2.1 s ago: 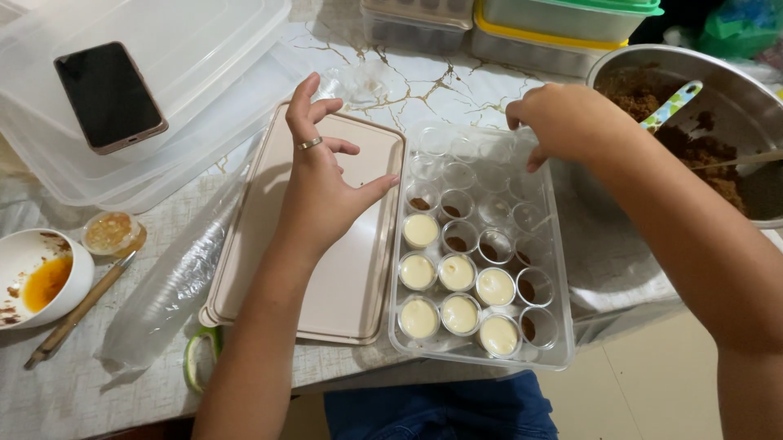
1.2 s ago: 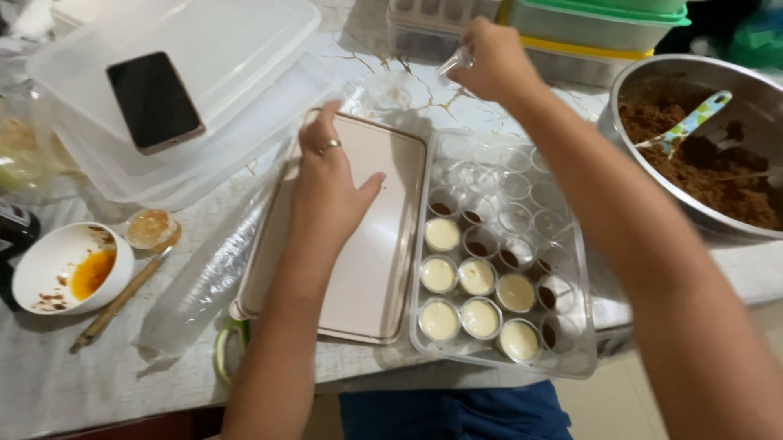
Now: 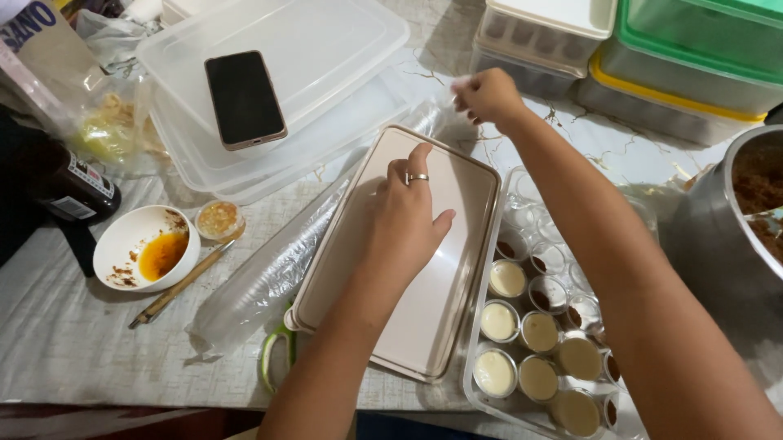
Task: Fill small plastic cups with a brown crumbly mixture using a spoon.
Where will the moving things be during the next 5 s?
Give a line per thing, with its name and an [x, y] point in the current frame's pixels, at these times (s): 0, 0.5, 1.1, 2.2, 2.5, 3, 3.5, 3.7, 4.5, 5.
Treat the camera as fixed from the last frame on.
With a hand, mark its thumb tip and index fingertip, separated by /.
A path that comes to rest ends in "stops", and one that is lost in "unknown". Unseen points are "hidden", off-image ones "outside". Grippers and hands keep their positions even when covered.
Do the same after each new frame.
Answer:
small clear plastic cup: [465, 103] [478, 101] [465, 83] [472, 109] [592, 159] [611, 227] [608, 229] [604, 229] [600, 227] [608, 221]
left hand: [451, 214]/[425, 145] [454, 213]/[417, 133] [459, 214]/[412, 131] [414, 200]/[360, 155] [462, 211]/[449, 165] [577, 253]/[571, 207] [550, 258]/[559, 209] [561, 261]/[566, 207] [605, 289]/[596, 227] [607, 265]/[596, 189]
right hand: [456, 86]/[461, 104] [476, 81]/[471, 92] [464, 86]/[457, 75] [458, 103]/[459, 107] [583, 173]/[579, 162] [644, 243]/[609, 218] [632, 250]/[602, 221] [623, 254]/[595, 219] [637, 255]/[600, 218] [640, 238]/[608, 217]

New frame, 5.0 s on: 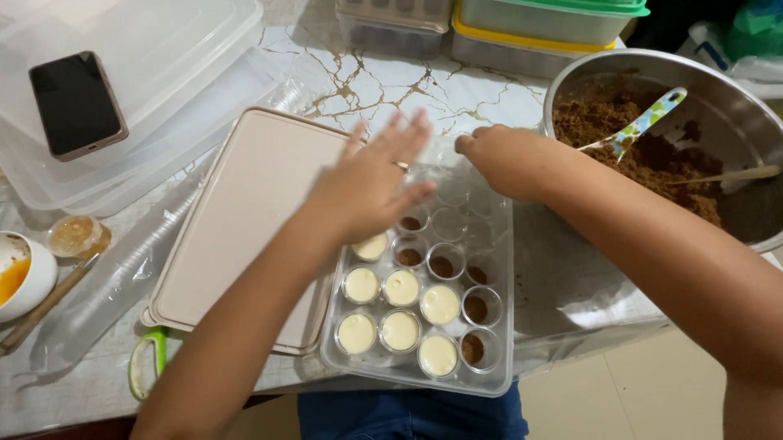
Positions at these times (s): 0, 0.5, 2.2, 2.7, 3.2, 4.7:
left hand: [433, 191]/[425, 124] [361, 234]/[349, 152] [298, 177]/[307, 153] unknown
right hand: [489, 164]/[464, 151] [692, 335]/[708, 342] [720, 312]/[735, 289] [699, 226]/[695, 221] [728, 192]/[732, 201] [656, 260]/[627, 236]

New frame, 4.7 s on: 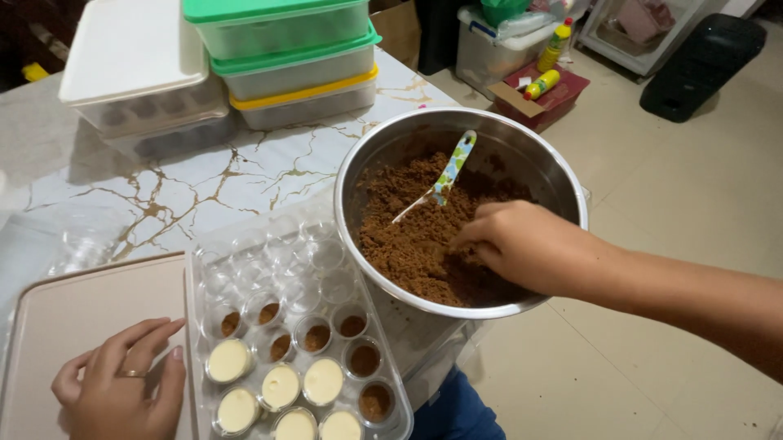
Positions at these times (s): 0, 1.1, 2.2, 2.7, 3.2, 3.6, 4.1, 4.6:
small metal spoon: hidden [472, 249] [492, 186] [305, 287] [267, 314] [424, 180] [450, 243] [485, 211]
left hand: [174, 355]/[173, 328] [165, 373]/[167, 342] [164, 377]/[162, 346] [163, 378]/[163, 350] [166, 377]/[166, 355] stops
right hand: [482, 253]/[453, 241] [498, 249]/[491, 236] [518, 184]/[512, 172] [340, 265]/[337, 256] [316, 289]/[319, 288] [463, 176]/[470, 163] [473, 235]/[459, 223] [503, 209]/[496, 198]

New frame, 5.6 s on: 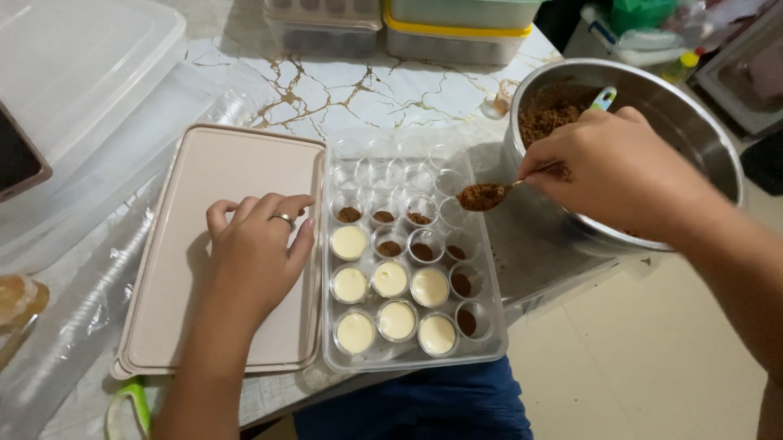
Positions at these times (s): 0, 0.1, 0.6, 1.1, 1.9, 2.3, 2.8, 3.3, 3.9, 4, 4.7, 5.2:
small metal spoon: [510, 186] [501, 188] [457, 200] [615, 187] [635, 170] [623, 180] [608, 175] [612, 172] [417, 144] [397, 143] [363, 144] [599, 167]
left hand: [309, 224]/[309, 207] [309, 224]/[309, 206] [311, 224]/[310, 206] [309, 226]/[305, 215] [296, 216]/[294, 202] [297, 216]/[296, 206] [297, 216]/[296, 207] [299, 218]/[297, 214] [289, 215]/[290, 206] [286, 215]/[287, 206] [289, 215]/[291, 205] [300, 219]/[299, 210]
right hand: [533, 185]/[526, 175] [521, 187]/[515, 180] [494, 215]/[499, 214] [662, 177]/[663, 166] [658, 180]/[652, 167] [644, 186]/[637, 176] [625, 184]/[617, 173] [630, 178]/[626, 170] [439, 136]/[432, 128] [411, 137]/[408, 132] [389, 154]/[397, 148] [627, 168]/[632, 151]

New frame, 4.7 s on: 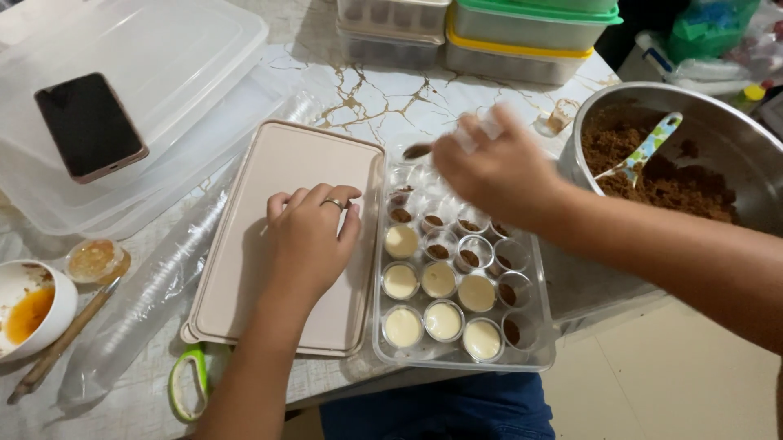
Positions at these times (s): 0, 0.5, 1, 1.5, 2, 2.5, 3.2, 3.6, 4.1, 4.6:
small metal spoon: [428, 149] [658, 191] [663, 203] [564, 160] [471, 156] [521, 124] [645, 204] [647, 195] [675, 211] [661, 214]
left hand: [354, 208]/[356, 199] [363, 212]/[362, 205] [365, 210]/[364, 200] [359, 212]/[357, 199] [356, 211]/[353, 171] [363, 215]/[362, 181] [362, 209]/[362, 188] [363, 213]/[363, 194] [365, 213]/[365, 201] [362, 215]/[363, 203]
right hand: [452, 160]/[460, 155] [688, 194]/[694, 178] [684, 210]/[677, 201] [597, 162]/[593, 155] [487, 159]/[486, 158] [552, 142]/[558, 140] [655, 215]/[657, 200] [667, 201]/[663, 192] [703, 212]/[690, 202] [682, 218]/[678, 211]

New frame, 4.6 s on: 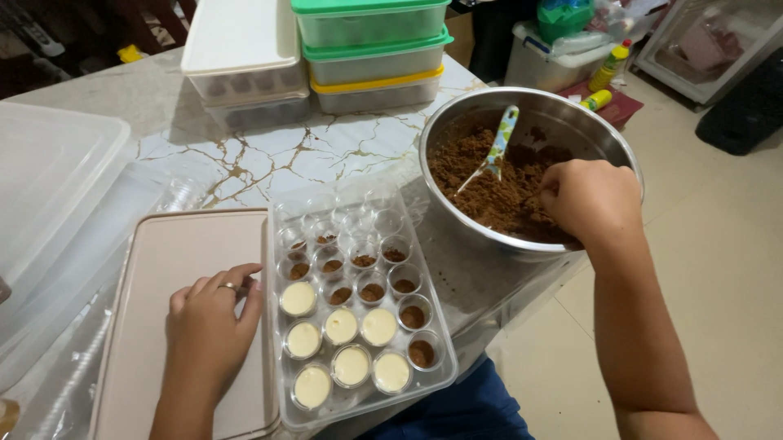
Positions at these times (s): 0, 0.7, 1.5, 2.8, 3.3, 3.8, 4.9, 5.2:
small metal spoon: [536, 196] [528, 179] [512, 180] [510, 195] [505, 192] [511, 184] [503, 175] [504, 166]
right hand: [552, 196]/[549, 189] [547, 184]/[537, 177] [529, 187]/[525, 177] [520, 197]/[512, 192] [523, 190]/[514, 185] [524, 182]/[522, 175] [519, 179]/[515, 171] [522, 169]/[522, 162]

